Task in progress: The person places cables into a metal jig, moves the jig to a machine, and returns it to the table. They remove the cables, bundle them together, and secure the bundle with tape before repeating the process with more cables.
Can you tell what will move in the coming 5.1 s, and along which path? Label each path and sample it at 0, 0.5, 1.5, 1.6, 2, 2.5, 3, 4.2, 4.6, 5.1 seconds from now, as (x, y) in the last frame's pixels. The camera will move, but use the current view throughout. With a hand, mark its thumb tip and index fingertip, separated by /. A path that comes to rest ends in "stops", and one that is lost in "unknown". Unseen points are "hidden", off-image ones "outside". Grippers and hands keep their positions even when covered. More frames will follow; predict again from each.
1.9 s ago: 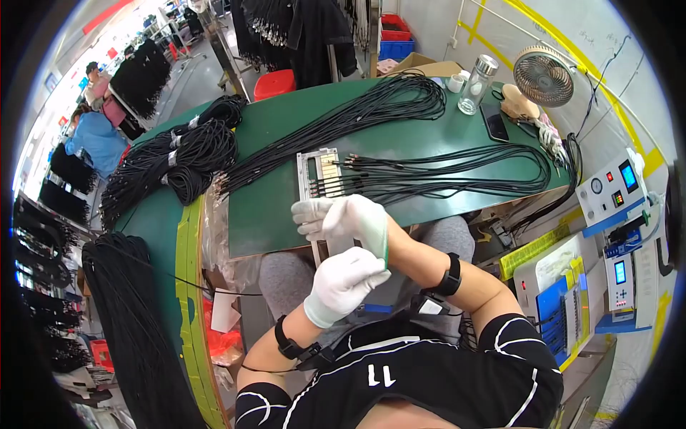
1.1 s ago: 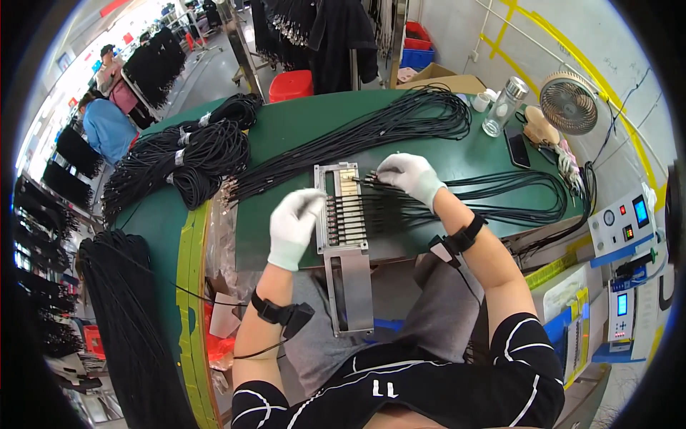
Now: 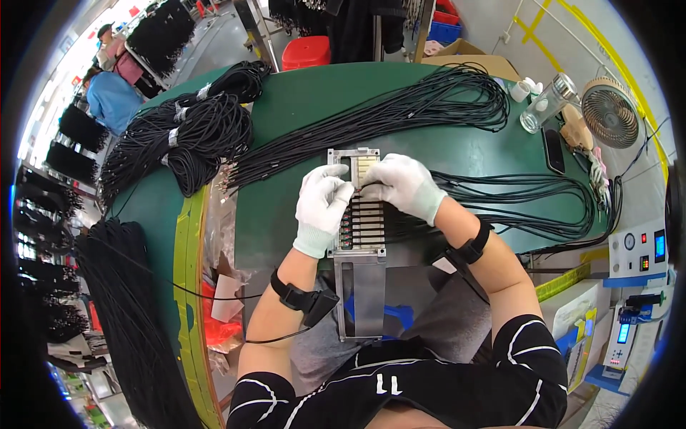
bunch of looped black cables: (493, 204) (487, 202) (485, 206) (489, 206) (496, 208) (493, 208) (493, 208) (500, 201) (509, 211) (498, 209)
left hand: (349, 187)/(346, 188) (347, 190)/(344, 192) (347, 188)/(349, 195) (349, 189)/(350, 197) (336, 186)/(333, 188) (327, 180)/(326, 173) (324, 180)/(327, 174) (362, 212)/(364, 197) (367, 202)/(365, 191) (344, 182)/(338, 185)
right hand: (369, 193)/(369, 183) (360, 202)/(360, 189) (364, 199)/(366, 186) (362, 199)/(366, 186) (380, 191)/(378, 187) (382, 181)/(385, 176) (387, 178)/(388, 175) (398, 185)/(398, 182) (401, 178)/(405, 175) (386, 189)/(384, 181)

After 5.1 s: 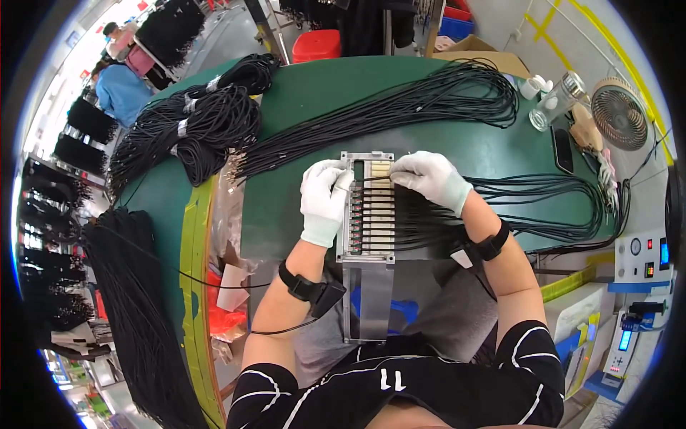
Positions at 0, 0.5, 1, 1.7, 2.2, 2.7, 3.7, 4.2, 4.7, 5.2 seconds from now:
bunch of looped black cables: (504, 206) (503, 204) (503, 206) (522, 205) (524, 209) (509, 206) stops
left hand: (349, 176)/(344, 179) (337, 173)/(337, 169) (355, 182)/(354, 170) (385, 199)/(385, 181) (390, 189)/(386, 174) (368, 182)/(366, 184) (348, 172)/(347, 170) (381, 190)/(380, 175) (375, 181)/(371, 170) (350, 166)/(345, 163)
right hand: (391, 183)/(390, 175) (397, 180)/(398, 176) (393, 182)/(393, 177) (406, 166)/(408, 161) (411, 160)/(413, 154) (394, 186)/(395, 170) (402, 173)/(405, 169) (404, 167)/(409, 163) (404, 162)/(408, 155) (398, 173)/(400, 165)

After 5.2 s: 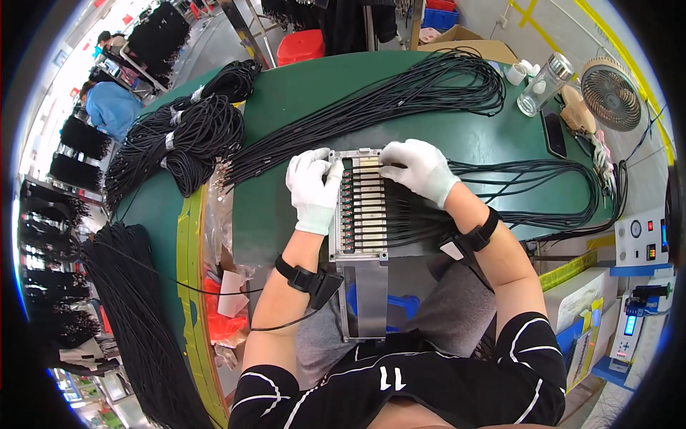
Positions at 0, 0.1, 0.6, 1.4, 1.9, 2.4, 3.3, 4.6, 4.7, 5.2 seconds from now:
metal cable jig with hinged lid: (360, 210) (360, 210) (360, 210) (360, 210) (360, 210) (360, 210) (353, 224) (349, 194) stops
metal cable jig with hinged lid: hidden hidden hidden hidden hidden hidden hidden (569, 353) (570, 347) (513, 296)
bunch of looped black cables: hidden hidden hidden hidden hidden hidden hidden (516, 365) (515, 360) (514, 342)
left hand: (335, 165)/(330, 163) (331, 162)/(328, 164) (340, 164)/(340, 159) (352, 174)/(348, 165) (330, 160)/(330, 156) (329, 161)/(331, 156) (314, 210)/(320, 201) (296, 196)/(301, 187) (289, 198)/(294, 187) (427, 321)/(447, 266)
right hand: (384, 169)/(386, 161) (381, 167)/(385, 162) (382, 165)/(387, 164) (370, 169)/(371, 163) (387, 158)/(386, 154) (384, 165)/(378, 162) (388, 283)/(372, 266) (579, 368)/(583, 373) (581, 364)/(584, 368) (560, 287)/(556, 278)

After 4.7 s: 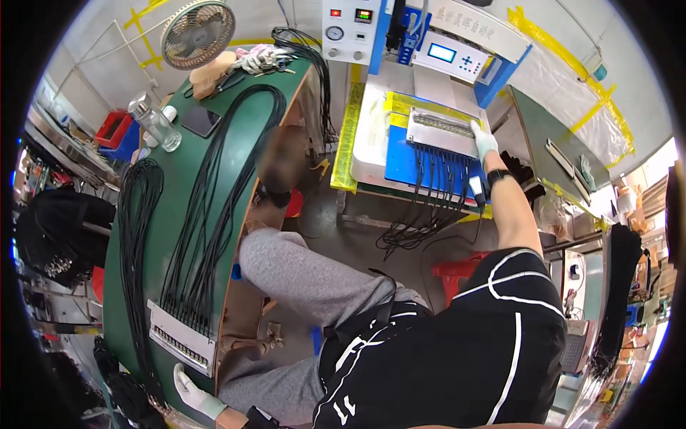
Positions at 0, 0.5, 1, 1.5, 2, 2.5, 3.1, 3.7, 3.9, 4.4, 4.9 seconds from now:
metal cable jig with hinged lid: (182, 338) (182, 338) (176, 329) (166, 319) (283, 7) (478, 102) (444, 132) (453, 132) (454, 126) (454, 126) hidden
metal cable jig with hinged lid: (443, 132) (258, 258) (217, 321) (220, 317) (188, 319) (181, 322) (180, 326) (177, 328) (176, 329) (191, 314) (191, 306)
bunch of looped black cables: (218, 201) (218, 201) (219, 192) (218, 176) (310, 169) (449, 188) (429, 185) (439, 183) (439, 183) (439, 183) hidden
bunch of looped black cables: (432, 199) (312, 265) (267, 309) (271, 309) (257, 301) (273, 287) (278, 290) (282, 289) (281, 290) (281, 280) (257, 291)
left hand: (179, 373)/(176, 364) (254, 342)/(225, 302) (228, 342)/(221, 332) (231, 341)/(223, 329) (190, 348)/(180, 332) (181, 352)/(174, 335) (177, 355)/(172, 339) (174, 355)/(170, 340) (173, 356)/(170, 342) (179, 339)/(185, 338) (212, 342)/(191, 346)
right hand: (467, 121)/(476, 116) (264, 200)/(261, 199) (159, 312)/(152, 297) (155, 291)/(157, 275) outside (503, 95)/(490, 100) (467, 127)/(469, 123) (474, 141)/(483, 132) (491, 196)/(487, 168) (505, 165)/(505, 149) (211, 241)/(216, 241)

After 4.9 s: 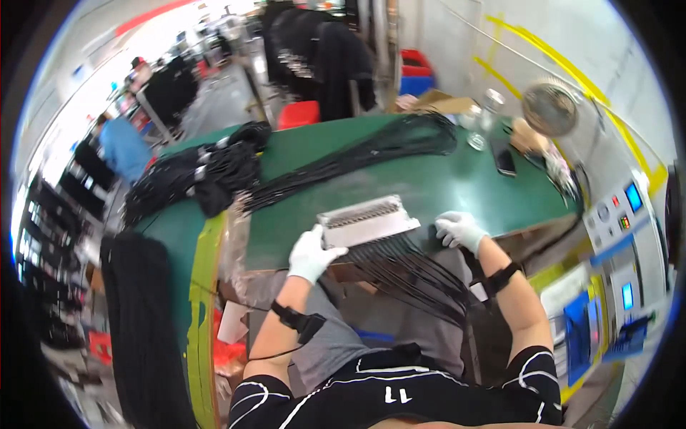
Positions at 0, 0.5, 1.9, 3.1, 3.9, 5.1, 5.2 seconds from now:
metal cable jig with hinged lid: (367, 222) (372, 221) (357, 231) (343, 223) (335, 236) (342, 248) (358, 239)
bunch of looped black cables: (413, 277) (413, 274) (405, 260) (361, 259) hidden hidden hidden
left hand: (343, 252)/(325, 231) (352, 253)/(332, 234) (336, 260)/(325, 223) (260, 217)/(282, 224) (278, 250)/(273, 247) (122, 245)/(112, 258) (117, 242)/(110, 254)
right hand: (438, 221)/(435, 224) (413, 203)/(421, 213) (387, 240)/(374, 253) (464, 284)/(462, 271) (364, 245)/(348, 218) (356, 199)/(345, 178) (393, 185)/(391, 166)

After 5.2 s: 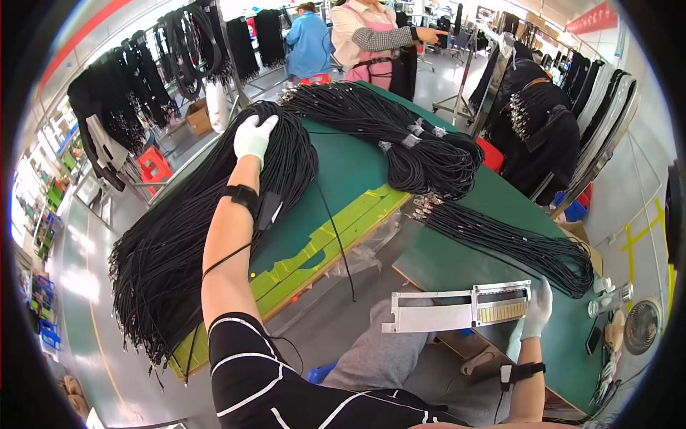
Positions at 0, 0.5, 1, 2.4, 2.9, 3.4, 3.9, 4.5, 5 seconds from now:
handful of long black cables: hidden hidden hidden (188, 218) (187, 218) (185, 217) (186, 215) (177, 222) (208, 240)
left hand: (281, 118)/(259, 119) (264, 121)/(251, 130) (263, 132)/(253, 137) (255, 119)/(256, 114) (255, 119)/(254, 114) (263, 122)/(256, 113) (265, 119)/(261, 122) (224, 107)/(228, 110) (334, 199)/(313, 200)
right hand: (532, 291)/(542, 276) (532, 304)/(541, 295) (525, 305)/(529, 299) (535, 306)/(537, 301) unknown

